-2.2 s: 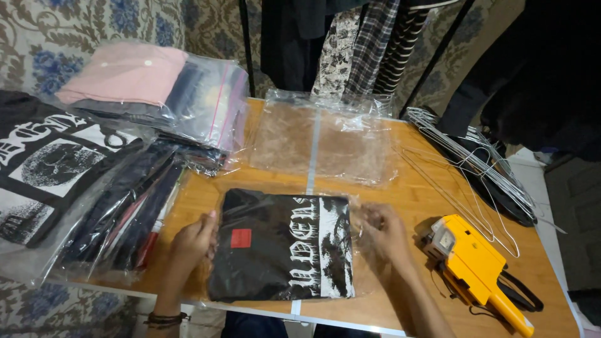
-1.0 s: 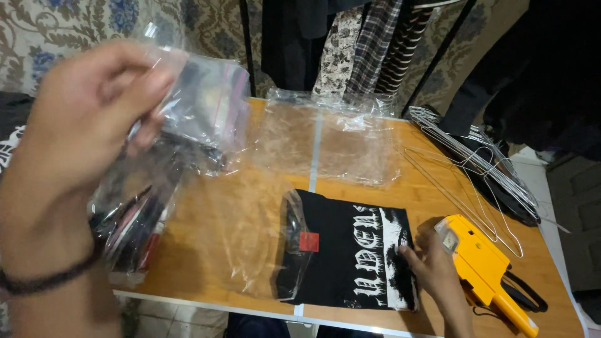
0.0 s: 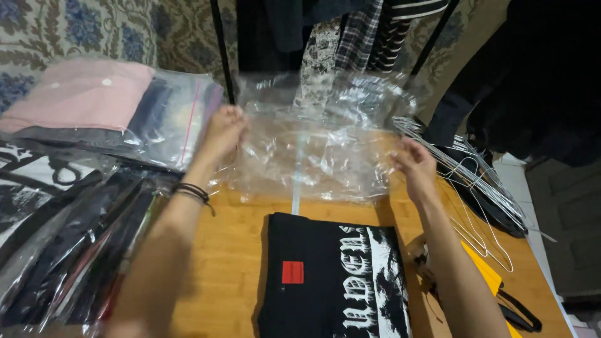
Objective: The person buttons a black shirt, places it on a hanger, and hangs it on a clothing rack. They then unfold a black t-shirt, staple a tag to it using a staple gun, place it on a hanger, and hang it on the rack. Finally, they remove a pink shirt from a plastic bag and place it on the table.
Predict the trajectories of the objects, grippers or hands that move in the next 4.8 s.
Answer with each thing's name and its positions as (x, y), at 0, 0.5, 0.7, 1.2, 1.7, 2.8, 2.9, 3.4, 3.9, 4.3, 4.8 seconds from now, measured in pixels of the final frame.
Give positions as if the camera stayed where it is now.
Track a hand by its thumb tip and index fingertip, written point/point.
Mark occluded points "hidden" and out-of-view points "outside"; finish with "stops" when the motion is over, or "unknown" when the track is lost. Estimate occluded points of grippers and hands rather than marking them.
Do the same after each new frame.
black shirt with white gothic print: (333, 280) (333, 280) (333, 280) (333, 280) (333, 280) (321, 276) (323, 272) (322, 271) (311, 257) (314, 256) (292, 270)
clear plastic bag: (324, 136) (302, 156) (302, 158) (301, 152) (304, 155) stops
left hand: (246, 115)/(243, 113) (244, 130)/(236, 109) (271, 139)/(258, 120) (275, 152)/(262, 130) (251, 149)/(253, 140) (251, 189)/(254, 185) (260, 199)/(264, 193) (268, 185)/(262, 164) (273, 273)/(260, 245) (267, 278)/(242, 257) (238, 295)/(227, 280)
right hand: (396, 152)/(405, 135) (356, 152)/(367, 133) (308, 151)/(317, 128) (305, 149)/(313, 135) (313, 142)/(314, 126) (321, 268)/(326, 238) (313, 298)/(325, 257) (304, 310)/(324, 264) (288, 310)/(307, 256) (282, 327)/(302, 263) outside/(256, 285)

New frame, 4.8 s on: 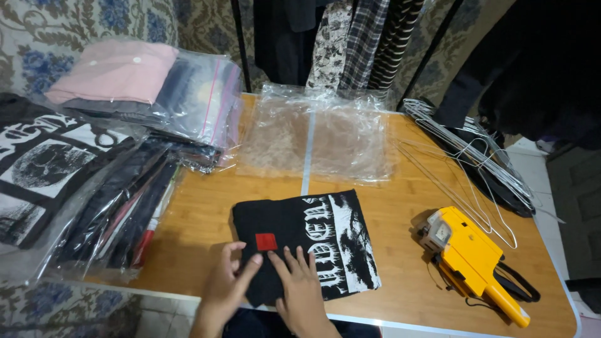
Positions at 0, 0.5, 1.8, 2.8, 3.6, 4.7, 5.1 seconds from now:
black shirt with white gothic print: (305, 246) (260, 253) (327, 250) (325, 245) (305, 244) (300, 247) (296, 247)
left hand: (257, 258)/(246, 245) (192, 229)/(192, 229) (337, 235)/(337, 216) (232, 231)/(216, 207) (196, 229)/(198, 206) (254, 244)/(256, 237) (261, 314)/(261, 317)
right hand: (277, 301)/(273, 249) (223, 306)/(217, 265) (444, 292)/(445, 279) (355, 259)/(370, 227) (354, 259)/(370, 231) (357, 260)/(363, 258) (370, 310)/(378, 309)

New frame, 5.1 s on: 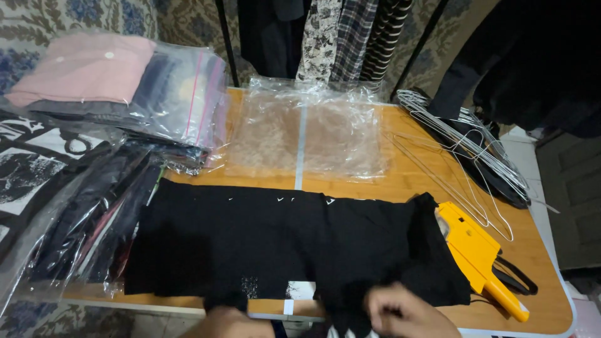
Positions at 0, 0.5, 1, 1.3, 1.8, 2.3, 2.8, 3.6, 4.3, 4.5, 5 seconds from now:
black shirt with white gothic print: (291, 246) (293, 255) (297, 260) (295, 263) (292, 258) (290, 259) (297, 259) (295, 256) (304, 236) (309, 213) (295, 226)
left hand: (257, 321)/(258, 323) (239, 291)/(251, 260) (225, 314)/(217, 302) (184, 305)/(151, 298) (219, 243)/(202, 217) (213, 215)/(207, 197) (237, 188)/(240, 173) (216, 246)/(218, 226) (213, 137)/(214, 123) (233, 88)/(235, 77) (370, 227)/(372, 225)
right hand: (371, 312)/(378, 310) (345, 285)/(352, 267) (357, 324)/(362, 319) (356, 297)/(359, 291) (340, 264)/(353, 238) (363, 212)/(367, 203) (383, 219)/(393, 194) (408, 261)/(401, 244) (502, 132)/(504, 143) (493, 76)/(487, 86) (399, 136)/(418, 119)

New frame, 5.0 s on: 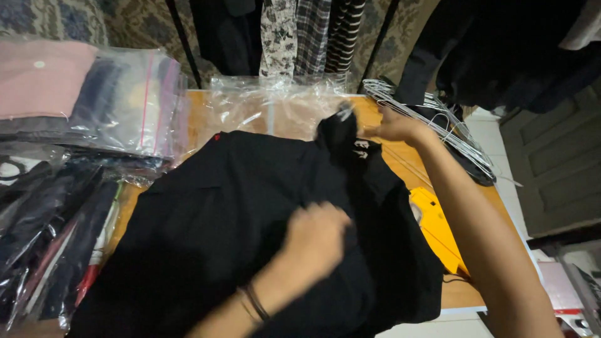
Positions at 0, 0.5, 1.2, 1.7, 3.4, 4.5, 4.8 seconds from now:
black shirt with white gothic print: (268, 230) (264, 237) (193, 249) (192, 256) (283, 294) (353, 301) (281, 325)
left hand: (338, 227)/(340, 224) (419, 300)/(401, 275) outside/(183, 315) (188, 311)/(162, 306) (194, 265)/(203, 259) unknown
right hand: (364, 129)/(383, 111) (385, 181)/(398, 172) (251, 149)/(226, 137) (203, 205)/(176, 187) (357, 232)/(357, 234) outside/(371, 330) (346, 313)/(336, 295)

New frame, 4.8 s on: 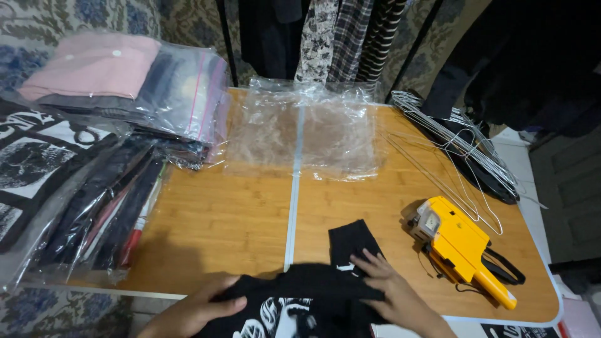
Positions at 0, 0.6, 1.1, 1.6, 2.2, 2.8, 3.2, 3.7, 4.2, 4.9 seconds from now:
black shirt with white gothic print: (300, 305) (324, 293) (307, 290) (325, 288) (283, 260) (292, 268) (294, 263) (292, 259) (295, 259) (290, 253)
left hand: (241, 302)/(250, 291) (234, 270)/(233, 250) (250, 225)/(258, 230) (214, 297)/(213, 278) (198, 191)/(189, 188) (295, 208)/(301, 195) (292, 215)/(286, 213) (292, 204)/(289, 191) (293, 208)/(296, 188) (301, 188)/(296, 184)
right hand: (363, 302)/(354, 284) (438, 295)/(432, 284) (351, 249)/(362, 216) (398, 225)/(401, 218) (373, 194)/(380, 188) (343, 207)/(344, 186) (327, 224)/(331, 216) (323, 214)/(334, 186) (326, 210)/(328, 197) (322, 191)/(327, 185)

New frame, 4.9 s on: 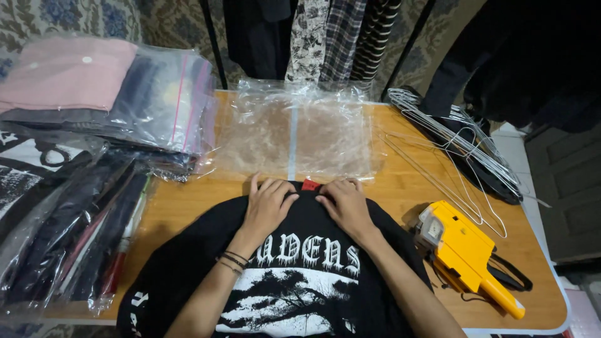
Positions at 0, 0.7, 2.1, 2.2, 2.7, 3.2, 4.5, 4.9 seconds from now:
black shirt with white gothic print: (286, 268) (320, 263) (284, 272) stops
yellow tag gun: (460, 244) (463, 251) (321, 202) stops
left hand: (296, 197)/(291, 194) (312, 211)/(311, 206) (280, 197)/(274, 202) (280, 197)/(275, 202) (277, 199)/(274, 205) (278, 201)/(274, 207) (283, 207)/(277, 206) (282, 206)/(273, 206)
right hand: (318, 200)/(323, 193) (484, 304)/(503, 267) (354, 221)/(344, 198) (354, 218)/(345, 200) (344, 216)/(347, 202) stops

